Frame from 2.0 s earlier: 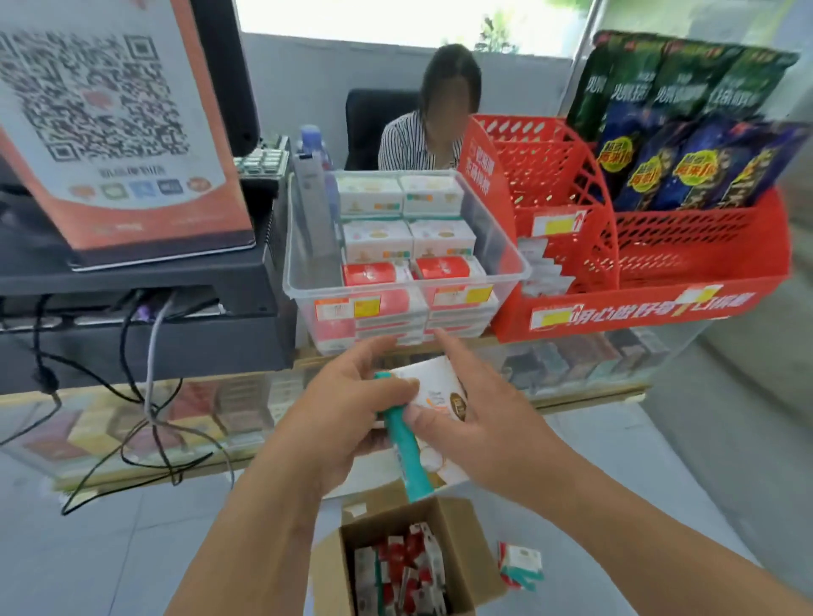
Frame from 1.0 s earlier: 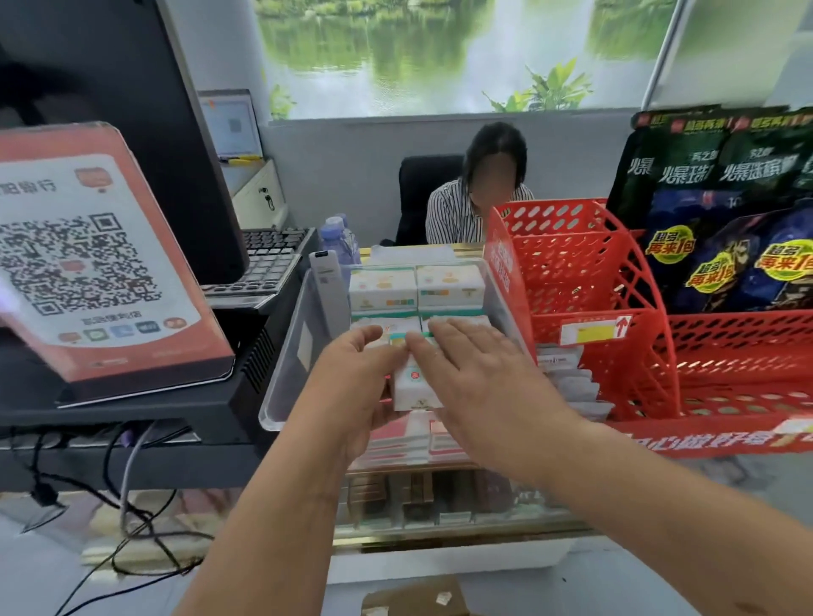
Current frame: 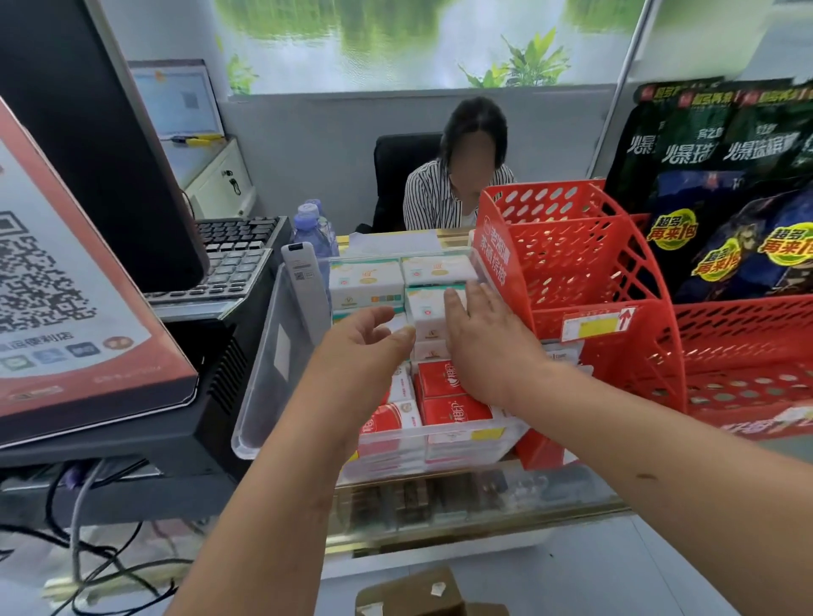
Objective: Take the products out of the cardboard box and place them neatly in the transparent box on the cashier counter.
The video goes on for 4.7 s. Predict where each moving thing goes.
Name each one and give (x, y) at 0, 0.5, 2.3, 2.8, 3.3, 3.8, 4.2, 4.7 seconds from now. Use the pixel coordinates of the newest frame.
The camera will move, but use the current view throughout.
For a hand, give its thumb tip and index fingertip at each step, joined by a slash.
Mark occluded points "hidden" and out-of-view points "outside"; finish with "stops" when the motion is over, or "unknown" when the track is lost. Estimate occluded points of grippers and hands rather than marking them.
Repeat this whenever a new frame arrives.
white tissue pack with teal edge: hidden hidden hidden hidden hidden outside outside (366, 472)
left hand: (411, 324)/(399, 302) (434, 404)/(413, 367) outside outside outside outside outside (307, 512)/(319, 432)
right hand: (460, 336)/(449, 277) (462, 378)/(439, 324) outside unknown

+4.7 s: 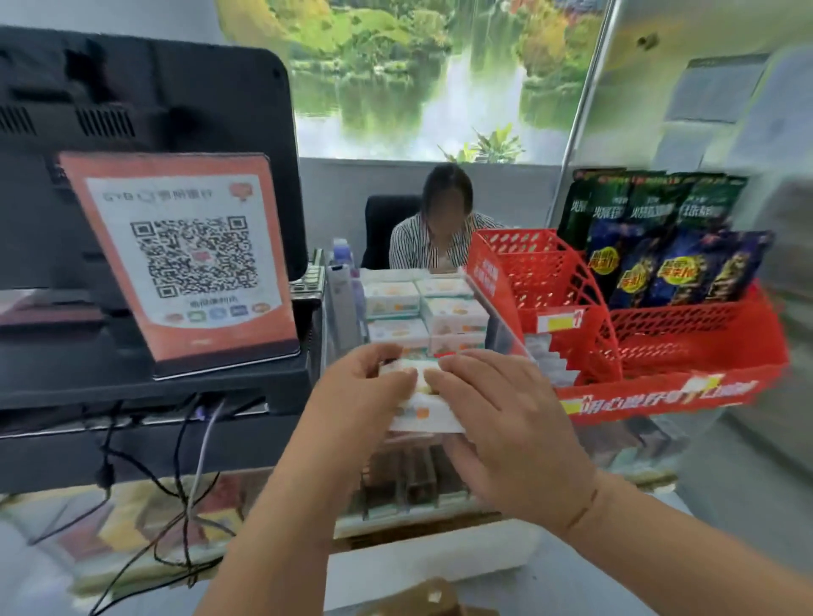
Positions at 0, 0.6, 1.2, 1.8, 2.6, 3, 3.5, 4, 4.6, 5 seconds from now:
white tissue pack with teal edge: (422, 398) (390, 331) (387, 318) (397, 317) stops
left hand: (421, 373)/(415, 344) (402, 311)/(391, 297) (398, 308)/(398, 295) (420, 329)/(417, 311) (471, 525)/(459, 501) (427, 599)/(423, 578) outside outside outside outside
right hand: (449, 422)/(435, 372) (432, 353)/(414, 325) (414, 343)/(396, 317) (437, 360)/(426, 339) (502, 547)/(488, 517) outside/(457, 591) outside outside outside outside/(439, 610)

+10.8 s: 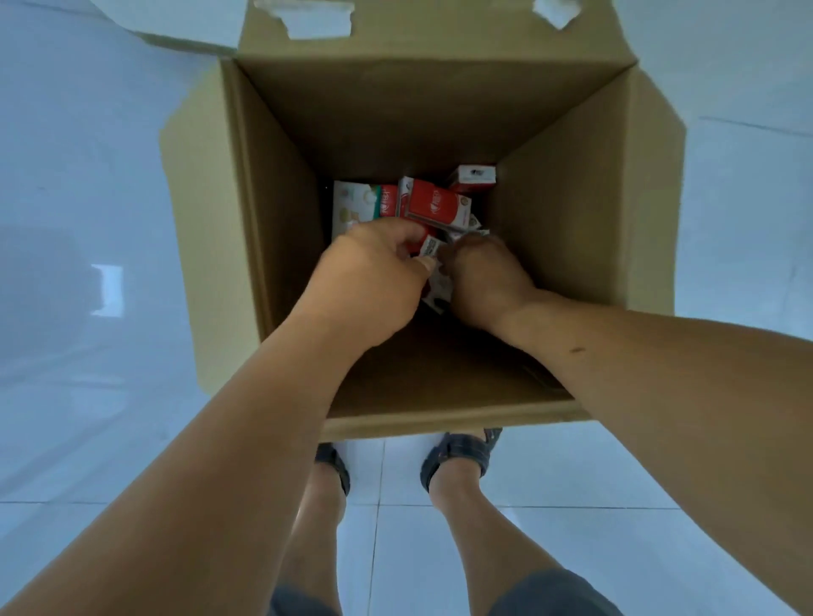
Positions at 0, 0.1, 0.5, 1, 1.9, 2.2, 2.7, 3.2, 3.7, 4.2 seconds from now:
left hand: (430, 251)/(427, 213) (439, 242)/(440, 197) unknown
right hand: (452, 287)/(440, 258) (463, 281)/(443, 239) unknown

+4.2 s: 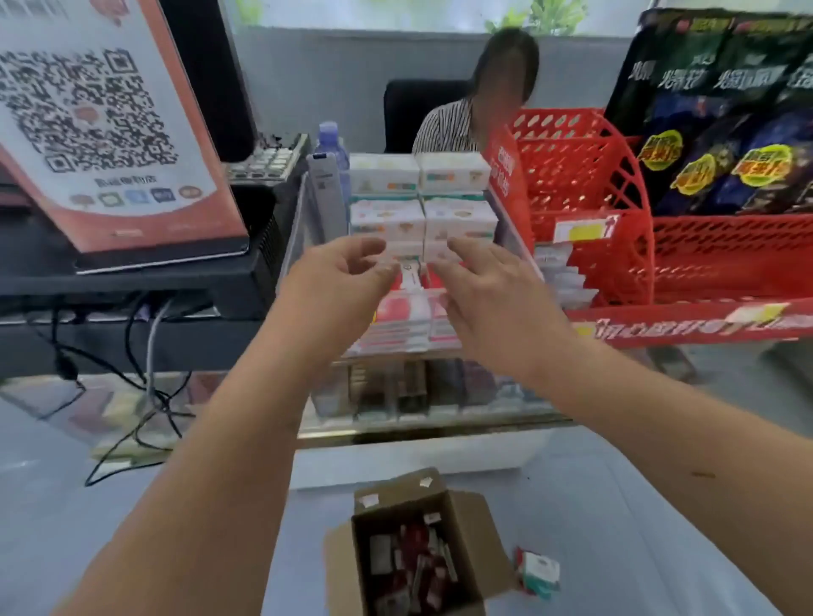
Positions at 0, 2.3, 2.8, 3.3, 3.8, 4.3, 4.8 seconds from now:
white tissue pack with teal edge: (381, 554) (381, 554) (385, 550) (388, 545) (366, 600) (378, 426) (524, 196)
left hand: (396, 261)/(396, 242) (400, 545)/(399, 528) (402, 542)/(400, 526) (399, 534)/(405, 538) (406, 483)/(418, 493) (398, 379)/(414, 323) (460, 231)/(465, 169)

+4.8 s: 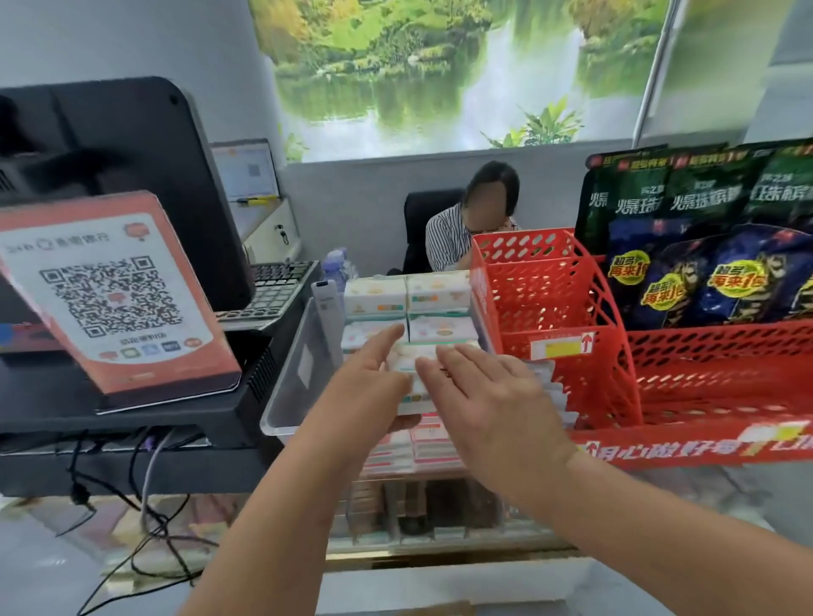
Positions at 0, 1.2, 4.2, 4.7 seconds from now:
white tissue pack with teal edge: (426, 375) (442, 314) hidden hidden
left hand: (410, 376)/(415, 319) (405, 327)/(405, 302) outside outside
right hand: (453, 396)/(433, 357) (466, 358)/(440, 312) outside outside

